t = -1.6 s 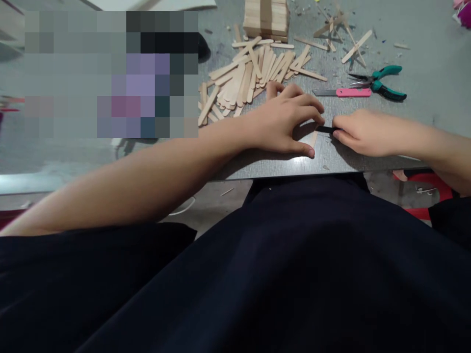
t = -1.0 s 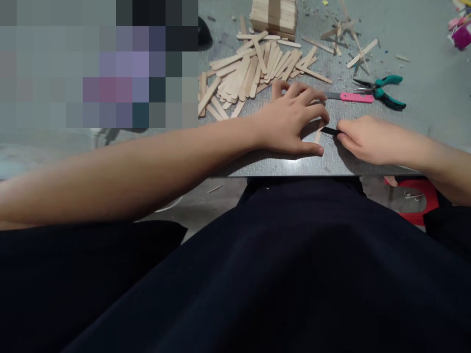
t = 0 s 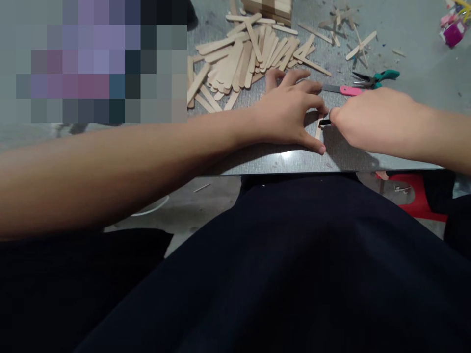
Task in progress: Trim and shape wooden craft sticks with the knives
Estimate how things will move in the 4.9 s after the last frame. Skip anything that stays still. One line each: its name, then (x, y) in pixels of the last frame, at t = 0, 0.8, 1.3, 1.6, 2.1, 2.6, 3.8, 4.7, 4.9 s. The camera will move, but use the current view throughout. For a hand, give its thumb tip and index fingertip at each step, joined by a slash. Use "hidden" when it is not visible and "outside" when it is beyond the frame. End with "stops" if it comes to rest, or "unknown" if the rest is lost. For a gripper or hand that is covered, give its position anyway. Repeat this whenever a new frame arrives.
wooden craft stick: (319, 128) (318, 91) (313, 97) (312, 95) (318, 108) (321, 107) (321, 96) (317, 104) (316, 104)
blue utility knife with black blade: (352, 126) (355, 98) (348, 108) (346, 107) (350, 117) (353, 118) (359, 136) (358, 146) (357, 146)
left hand: (315, 154)/(325, 121) (324, 109)/(329, 79) (325, 114)/(327, 83) (327, 113)/(326, 81) (322, 127)/(337, 96) (323, 126)/(336, 93) (329, 116)/(325, 91) (316, 122)/(321, 96) (317, 120)/(321, 96)
right hand: (340, 131)/(342, 134) (332, 94)/(333, 98) (322, 103)/(321, 104) (326, 102)/(323, 99) (324, 116)/(322, 114) (328, 115)/(330, 113) (324, 114)/(327, 124) (323, 115)/(318, 128) (324, 116)/(323, 130)

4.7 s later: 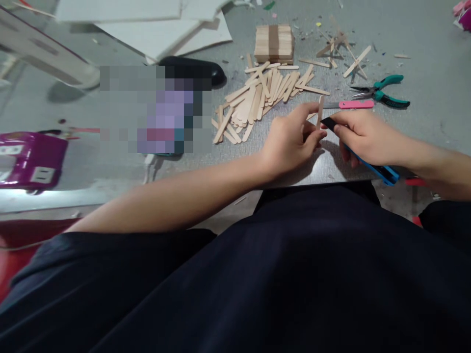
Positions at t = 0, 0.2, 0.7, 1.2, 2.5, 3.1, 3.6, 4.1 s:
wooden craft stick: (319, 120) (317, 120) (316, 114) (316, 115) (315, 117) (319, 139) (316, 140) (315, 141)
blue utility knife with black blade: (361, 154) (360, 155) (358, 148) (357, 151) (354, 145) (363, 154) (361, 156) (361, 158)
left hand: (320, 136)/(321, 112) (320, 135)/(322, 112) (322, 127)/(320, 105) (322, 128)/(318, 112) (319, 130)/(321, 111) (315, 148)/(324, 138) (305, 151)/(323, 147) (307, 150)/(326, 142)
right hand: (322, 129)/(321, 141) (323, 131)/(325, 143) (318, 126)/(318, 140) (317, 121)/(316, 138) (327, 124)/(316, 133) (332, 142)/(328, 143) (326, 145)/(318, 142) (326, 144)/(320, 143)

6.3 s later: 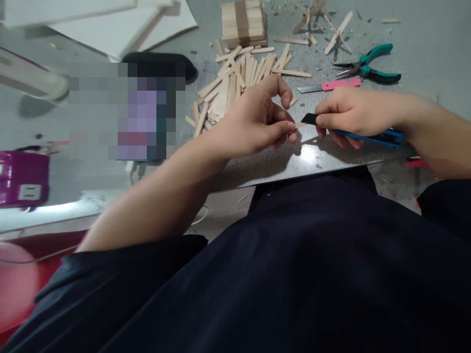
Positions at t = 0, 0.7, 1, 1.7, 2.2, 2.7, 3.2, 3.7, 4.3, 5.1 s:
wooden craft stick: (297, 126) (301, 91) (303, 103) (293, 87) (291, 95) (288, 91) (293, 85) (282, 74) (291, 86) (295, 93)
blue utility knife with black blade: (355, 132) (342, 101) (344, 95) hidden hidden (344, 106) (337, 111) stops
pink-handled knife: (330, 85) (330, 85) (330, 85) (330, 85) (330, 85) (330, 85) (332, 88) (323, 83) (326, 105) (329, 112)
left hand: (295, 136)/(286, 106) (301, 107)/(294, 110) (300, 116)/(297, 124) (307, 107)/(286, 121) (299, 101)/(276, 123) (293, 96)/(291, 122) (303, 96)/(300, 116) (283, 87)/(283, 106) (289, 95)/(289, 113) (292, 103)/(288, 119)
right hand: (307, 130)/(321, 140) (312, 102)/(317, 118) unknown

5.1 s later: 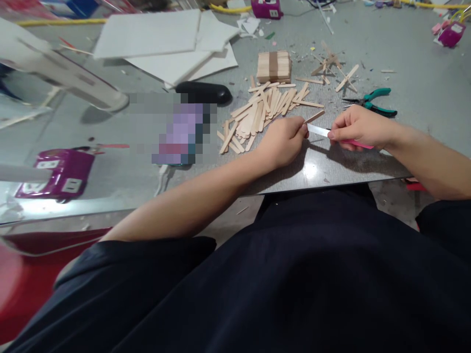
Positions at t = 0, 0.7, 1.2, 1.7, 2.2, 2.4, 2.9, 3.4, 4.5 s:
wooden craft stick: (309, 120) (309, 121) (310, 128) (311, 132) (306, 127) (306, 126) (308, 106) (325, 134) (324, 149)
pink-handled knife: (339, 137) (341, 136) (343, 139) (342, 142) (337, 143) (336, 144) (334, 122) (339, 128) (346, 134)
left hand: (305, 127)/(301, 139) (306, 128)/(301, 140) (315, 145)/(300, 148) (318, 146)/(299, 150) (313, 138)/(297, 145) (311, 137)/(297, 145) (309, 117)/(300, 125) (305, 150)/(308, 138) (314, 142)/(321, 148)
right hand: (313, 144)/(335, 146) (324, 138)/(337, 145) (320, 146)/(337, 143) (318, 149)/(338, 145) (319, 142)/(330, 149) (315, 140)/(329, 149) (317, 129)/(336, 133) (331, 134)/(332, 137) (340, 132)/(341, 132)

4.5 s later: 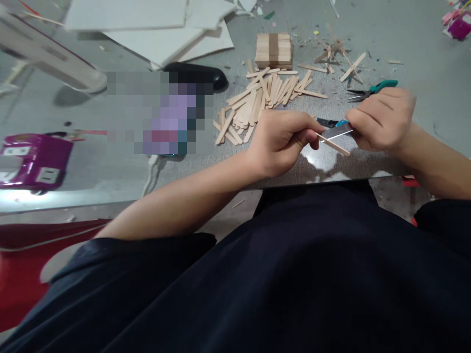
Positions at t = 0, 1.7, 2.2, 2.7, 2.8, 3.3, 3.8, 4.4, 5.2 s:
wooden craft stick: (329, 142) (314, 110) (322, 118) (321, 113) (319, 113) (313, 112) (311, 114) (310, 117) (309, 118)
pink-handled knife: (351, 127) (370, 75) (356, 95) (356, 89) (351, 91) (341, 111) (339, 119) (339, 119) (337, 125)
left hand: (320, 135)/(326, 141) (299, 100)/(302, 122) (316, 116)/(320, 118) (318, 120)/(314, 134) (313, 121)/(310, 133) (314, 127)/(298, 131) (324, 125)/(299, 138) (319, 127)/(300, 140) (317, 127)/(299, 140)
right hand: (345, 126)/(344, 125) (373, 70)/(359, 91) (312, 109)/(338, 118) (335, 84)/(340, 111) (342, 83)/(344, 106) (332, 109)/(338, 113) (326, 120)/(335, 129) (327, 121)/(336, 129) (327, 130)/(335, 133)

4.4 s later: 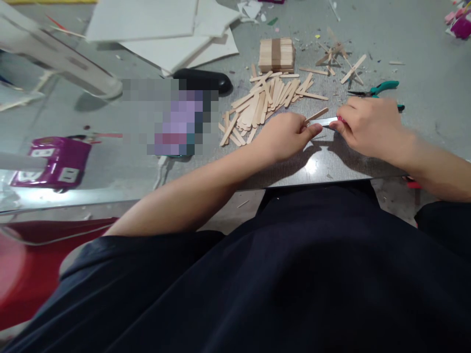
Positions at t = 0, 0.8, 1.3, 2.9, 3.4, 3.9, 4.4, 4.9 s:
wooden craft stick: (311, 119) (310, 119) (311, 120) (328, 128) (324, 128) (302, 86) (311, 101) (305, 100)
pink-handled knife: (339, 120) (337, 126) (338, 137) (349, 124) (349, 120) (375, 71) (339, 111) (334, 126)
left hand: (320, 128)/(301, 141) (318, 128)/(300, 141) (316, 132)/(303, 135) (315, 134)/(311, 133) (311, 131)/(306, 139) (307, 93)/(290, 117) (316, 112)/(309, 119) (320, 112)/(302, 124)
right hand: (327, 122)/(336, 130) (327, 131)/(336, 134) (310, 139)/(335, 142) (337, 127)/(336, 126) (331, 132)/(342, 126) (392, 39)/(360, 77) (325, 104)/(340, 118) (310, 125)/(337, 134)

